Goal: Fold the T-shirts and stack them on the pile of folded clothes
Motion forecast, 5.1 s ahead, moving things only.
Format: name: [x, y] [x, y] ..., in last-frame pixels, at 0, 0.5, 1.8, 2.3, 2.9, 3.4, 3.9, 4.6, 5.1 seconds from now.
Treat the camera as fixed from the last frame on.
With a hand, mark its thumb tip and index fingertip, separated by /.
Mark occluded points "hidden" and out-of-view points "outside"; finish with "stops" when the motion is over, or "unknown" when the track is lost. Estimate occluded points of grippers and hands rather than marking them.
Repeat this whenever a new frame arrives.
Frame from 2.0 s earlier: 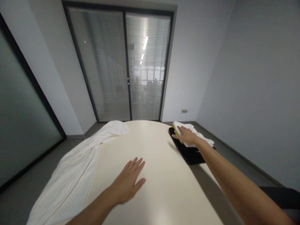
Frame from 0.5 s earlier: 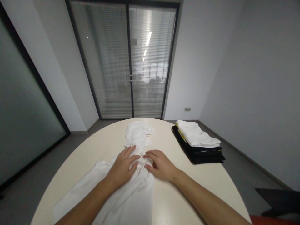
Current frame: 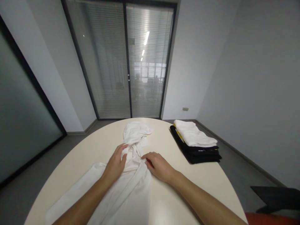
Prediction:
white T-shirt: [127, 178] [128, 174] [135, 181] [136, 181] [140, 179] [140, 178] [136, 176] [138, 175] [138, 172]
left hand: [125, 152]/[127, 145] [102, 147]/[103, 142] [121, 147]/[124, 145] [111, 143]/[107, 137] [128, 162]/[132, 162] [133, 165]/[134, 150] [102, 148]/[101, 149] [131, 172]/[134, 158] [131, 159]/[130, 150]
right hand: [147, 163]/[141, 160] [166, 157]/[166, 159] [148, 170]/[142, 155] [152, 168]/[151, 160] [159, 154]/[156, 149] [147, 162]/[140, 155] [156, 159]/[158, 148] [157, 158]/[155, 147] [152, 163]/[154, 151]

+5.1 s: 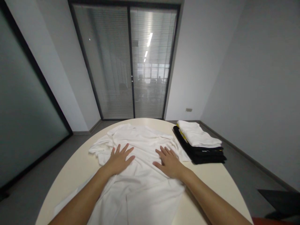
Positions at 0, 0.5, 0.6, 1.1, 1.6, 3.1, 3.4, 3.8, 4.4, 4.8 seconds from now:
white T-shirt: [142, 170] [140, 168] [140, 167] [138, 163] [138, 161] [142, 164] [141, 164] [144, 161] stops
left hand: [134, 157]/[133, 149] [134, 166]/[132, 152] [135, 163]/[132, 150] [129, 163]/[130, 153] [129, 156]/[129, 148] [113, 156]/[117, 152] [127, 161]/[128, 158] [135, 185]/[136, 163] [140, 166]/[137, 150] [138, 167]/[136, 153]
right hand: [155, 162]/[157, 150] [152, 154]/[153, 152] [148, 159]/[152, 155] [153, 151]/[151, 147] [154, 164]/[155, 165] [164, 171]/[162, 147] [153, 174]/[153, 150] [158, 218]/[152, 167] [150, 158]/[151, 144] [150, 163]/[152, 147]

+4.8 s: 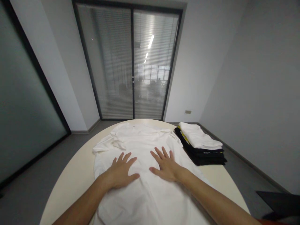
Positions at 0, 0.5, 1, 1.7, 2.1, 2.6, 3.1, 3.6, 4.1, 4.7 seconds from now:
white T-shirt: [143, 167] [147, 165] [146, 162] [144, 159] [146, 162] [147, 163] [147, 165] [148, 166] [148, 167] [146, 167]
left hand: [138, 174]/[136, 158] [140, 167]/[140, 154] unknown
right hand: [150, 169]/[152, 152] [160, 142]/[161, 138] unknown

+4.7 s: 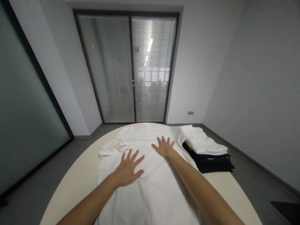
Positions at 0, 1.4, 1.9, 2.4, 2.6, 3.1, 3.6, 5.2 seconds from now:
white T-shirt: [150, 171] [150, 178] [148, 175] [149, 176] [148, 175] [147, 173] [144, 173] [137, 167]
left hand: [143, 170]/[144, 156] [119, 159]/[117, 152] [114, 157]/[112, 149] [116, 155]/[112, 148] [117, 151]/[117, 143] [114, 148]/[116, 146] [107, 148]/[110, 148] [103, 149]/[104, 147]
right hand: [152, 144]/[158, 137] outside/[116, 219] unknown

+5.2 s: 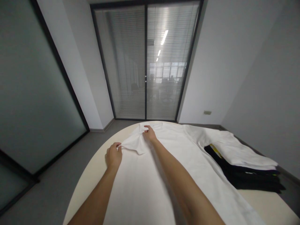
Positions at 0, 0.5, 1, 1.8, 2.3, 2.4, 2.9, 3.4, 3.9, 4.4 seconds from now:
white T-shirt: [155, 170] [157, 174] [157, 176] [156, 176] [157, 175] [157, 175] [157, 176] [158, 174] [158, 171] [159, 169]
left hand: [119, 147]/[120, 145] [117, 149]/[118, 147] [120, 149]/[122, 148] [121, 148]/[123, 148] [122, 149]/[123, 145] [121, 149]/[123, 145] [119, 150]/[124, 146] [130, 137]/[131, 135] [126, 133]/[127, 133] unknown

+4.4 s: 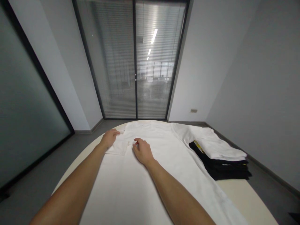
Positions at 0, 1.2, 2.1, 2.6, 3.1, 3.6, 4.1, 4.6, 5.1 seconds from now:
white T-shirt: [144, 169] [142, 176] [140, 174] stops
right hand: [135, 145]/[134, 140] [127, 157]/[124, 152] [123, 157]/[121, 154] [124, 156]/[123, 148] [126, 155]/[124, 147] [125, 156]/[125, 146] [124, 157]/[126, 145] [123, 149]/[126, 141] [124, 147]/[128, 139]

